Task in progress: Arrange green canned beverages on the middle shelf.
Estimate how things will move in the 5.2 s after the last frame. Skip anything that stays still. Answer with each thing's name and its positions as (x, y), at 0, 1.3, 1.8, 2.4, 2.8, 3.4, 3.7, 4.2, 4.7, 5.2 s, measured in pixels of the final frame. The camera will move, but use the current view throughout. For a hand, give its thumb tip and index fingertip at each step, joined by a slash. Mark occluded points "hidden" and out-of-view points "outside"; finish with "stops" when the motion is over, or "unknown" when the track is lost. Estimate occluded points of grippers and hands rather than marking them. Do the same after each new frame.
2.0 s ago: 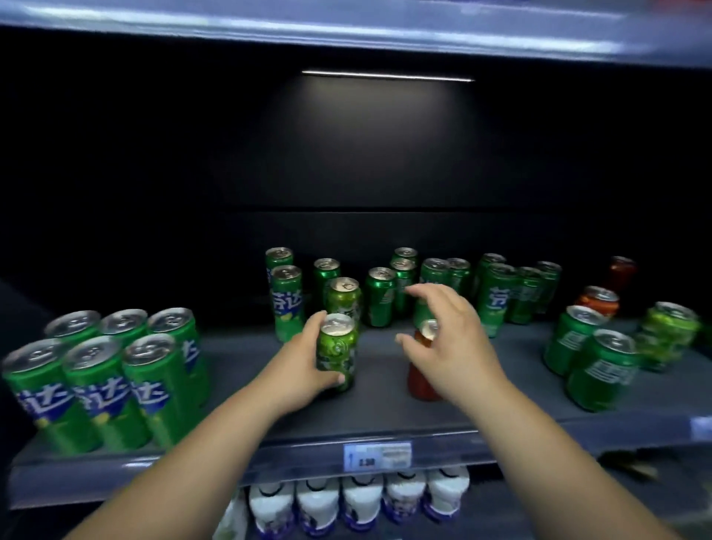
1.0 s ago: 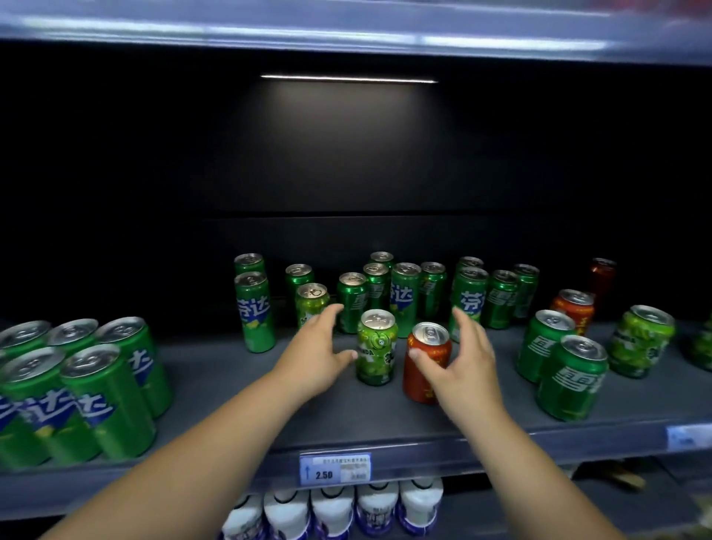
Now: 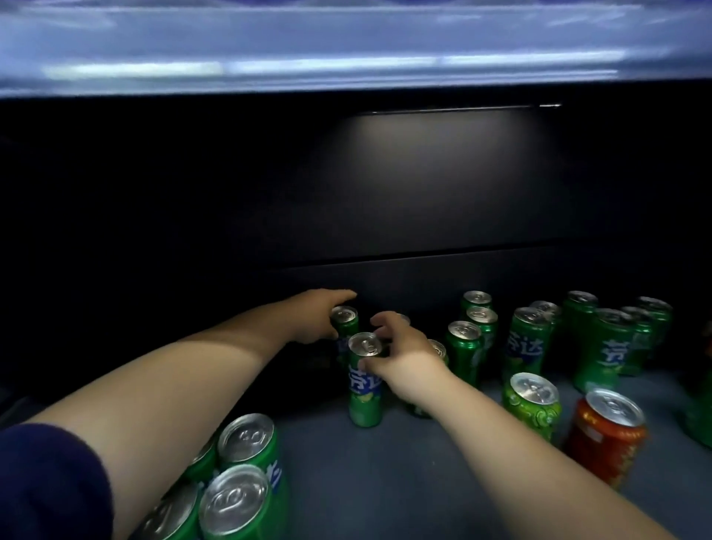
tall green Fanta can: (345, 332) outside (317, 539) stops
tall green Fanta can: (365, 380) (383, 532) (374, 523) (379, 526) stops
tall green Fanta can: (526, 342) (526, 342) (526, 342) (526, 342) (526, 342) (536, 338) (481, 317) (333, 401) (313, 419) (313, 422)
tall green Fanta can: (605, 351) (605, 351) (605, 351) (605, 351) (605, 351) (609, 337) (542, 315) (378, 397) (358, 406) (357, 408)
left hand: (330, 338)/(349, 292) (313, 532)/(329, 443) (320, 520)/(337, 437) (422, 428)/(417, 383) (535, 345)/(526, 310) (545, 331)/(553, 298) (494, 306)/(503, 266) (338, 413)/(350, 352) (300, 446)/(335, 400) (311, 442)/(325, 405)
right hand: (360, 365)/(369, 324) (376, 514)/(367, 434) (384, 504)/(370, 447) (473, 459)/(455, 380) (606, 344)/(581, 302) (606, 326)/(569, 287) (553, 304)/(512, 265) (390, 404)/(346, 352) (367, 437)/(339, 387) (351, 430)/(340, 396)

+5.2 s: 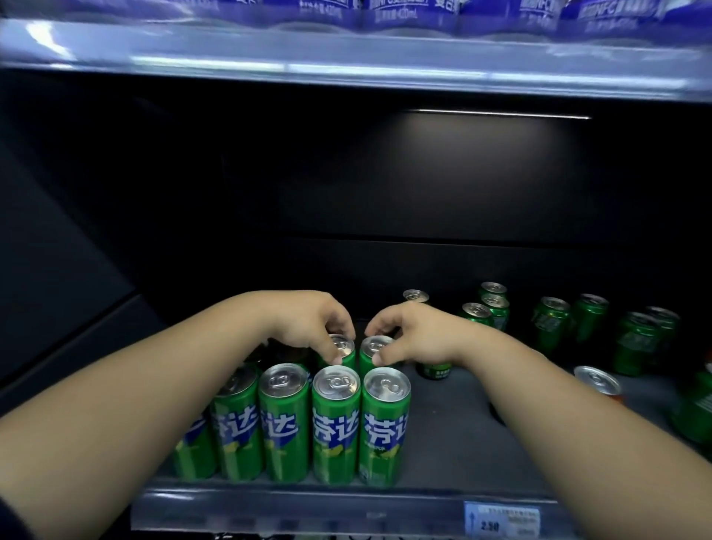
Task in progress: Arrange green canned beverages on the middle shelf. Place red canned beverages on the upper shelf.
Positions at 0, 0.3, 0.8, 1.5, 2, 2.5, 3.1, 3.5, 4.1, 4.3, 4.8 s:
red Wanglaoji can: (600, 387) (600, 387) (600, 387) (600, 387) (600, 387) (600, 387) (607, 408) (694, 431) outside outside outside
tall green Fanta can: (376, 355) (373, 358) (376, 357) (335, 369) stops
green Sprite can: outside outside outside outside outside outside (651, 404) (640, 387) stops
left hand: (340, 361)/(352, 340) (339, 364)/(352, 344) (356, 345)/(355, 345) (501, 408)/(488, 379) outside (700, 506)/(669, 467) (616, 439)/(567, 382) (702, 464)/(649, 391) outside outside outside
right hand: (372, 358)/(366, 335) (370, 365)/(361, 347) (368, 350)/(363, 346) (537, 421)/(528, 373) outside outside (649, 428)/(657, 407) (710, 432)/(702, 414) outside outside outside

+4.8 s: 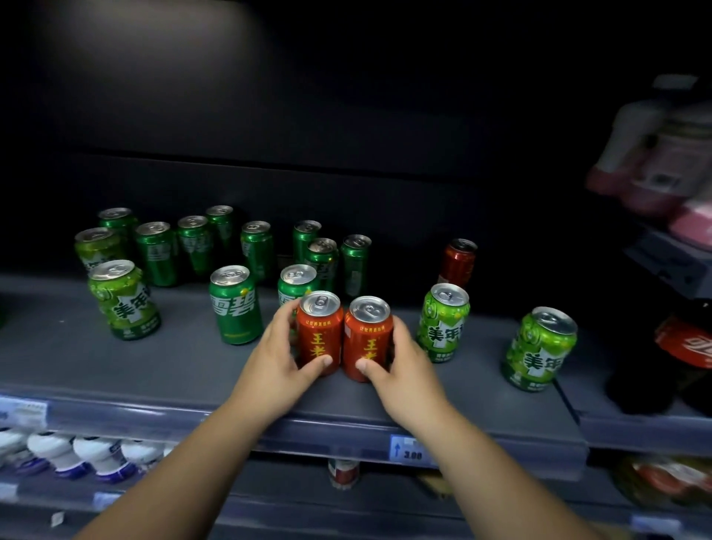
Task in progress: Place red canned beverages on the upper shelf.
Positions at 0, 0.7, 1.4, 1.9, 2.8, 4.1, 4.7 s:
red Wanglaoji can: (319, 333) (317, 338) (190, 169) hidden outside outside outside
red Wanglaoji can: (367, 338) (366, 341) (319, 197) hidden outside outside outside
left hand: (331, 360)/(305, 299) (334, 373)/(303, 306) (198, 245)/(172, 91) unknown
right hand: (358, 360)/(377, 316) (352, 371)/(382, 310) (293, 244)/(392, 132) unknown

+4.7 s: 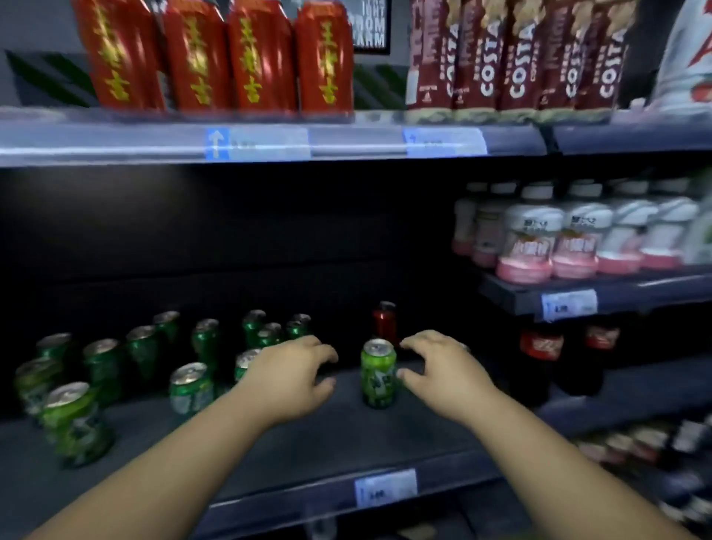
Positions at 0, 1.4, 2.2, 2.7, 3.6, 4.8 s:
red Wanglaoji can: (385, 321) (373, 305) (367, 240) (252, 81) (69, 58) (51, 64)
red Wanglaoji can: (324, 58) (324, 58) (324, 58) (324, 58) (336, 69) (332, 70)
left hand: (339, 375)/(342, 349) (351, 337)/(345, 311) (378, 272)/(360, 228) (268, 128)/(212, 31) (74, 76)/outside (225, 68)/outside
right hand: (397, 368)/(397, 340) (369, 307)/(373, 285) (369, 257)/(387, 169) (248, 88)/outside (293, 77)/outside (301, 74)/(354, 3)

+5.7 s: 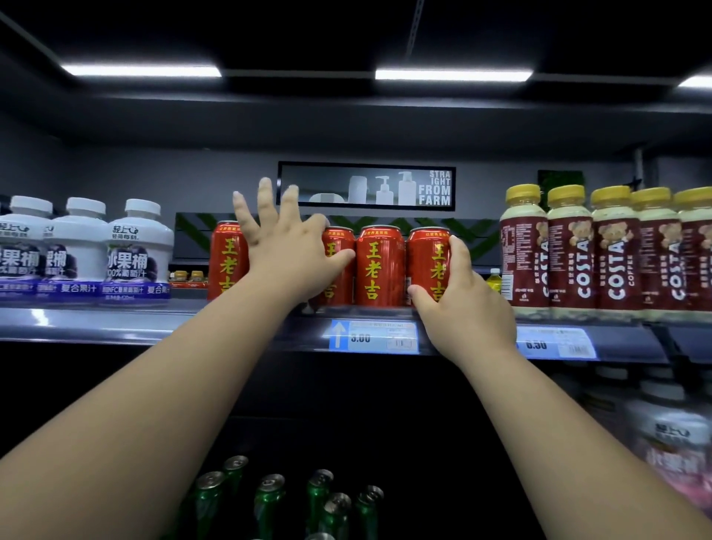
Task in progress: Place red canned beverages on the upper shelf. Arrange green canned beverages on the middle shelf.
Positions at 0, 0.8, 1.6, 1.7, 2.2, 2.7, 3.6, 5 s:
lime green Mirinda can: outside outside outside outside outside outside (97, 532) outside
left hand: (356, 248)/(324, 223) (359, 238)/(336, 215) (385, 292)/(378, 240) (384, 292)/(377, 240) (330, 516)/(321, 442) outside outside/(104, 508) outside
right hand: (413, 281)/(458, 233) (416, 279)/(461, 230) (409, 281)/(459, 230) (409, 281)/(457, 233) outside/(347, 452) outside outside/(165, 533) outside

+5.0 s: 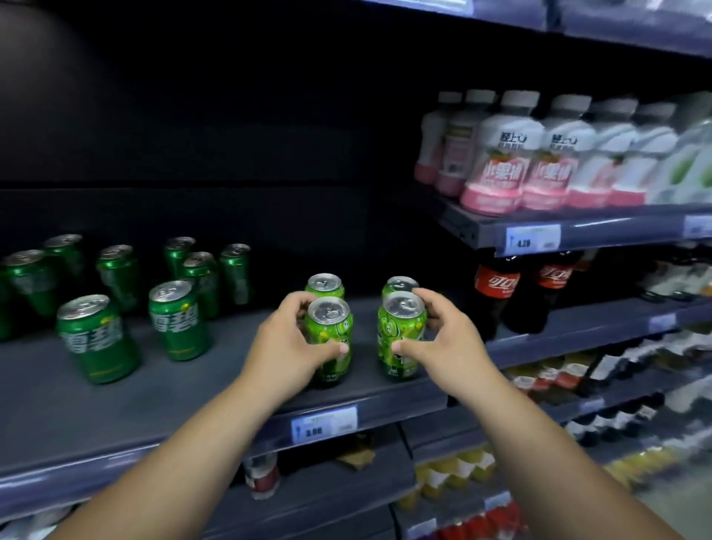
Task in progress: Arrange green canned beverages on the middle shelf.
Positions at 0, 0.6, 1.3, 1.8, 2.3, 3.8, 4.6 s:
green Sprite can: (98, 338) (98, 338) (98, 338) (98, 338) (98, 338) (72, 345) outside
green Sprite can: (179, 320) (179, 320) (179, 320) (179, 320) (179, 320) (135, 337) outside
lime green Mirinda can: (329, 340) (343, 346) (350, 352) (350, 352) (350, 352) (350, 352) hidden
lime green Mirinda can: (324, 289) (324, 289) (324, 289) (333, 300) (343, 303) (277, 324) hidden
lime green Mirinda can: (399, 288) (399, 288) (399, 288) (391, 296) (381, 297) (309, 302) hidden
left hand: (346, 353)/(326, 310) (356, 384)/(334, 331) (332, 313)/(306, 282) (344, 291)/(338, 276) (352, 298)/(348, 283) (67, 352)/(50, 318) outside
right hand: (392, 350)/(404, 300) (386, 372)/(400, 309) (416, 307)/(416, 265) (394, 296)/(386, 276) (383, 300)/(374, 285) (117, 353)/(125, 309) outside

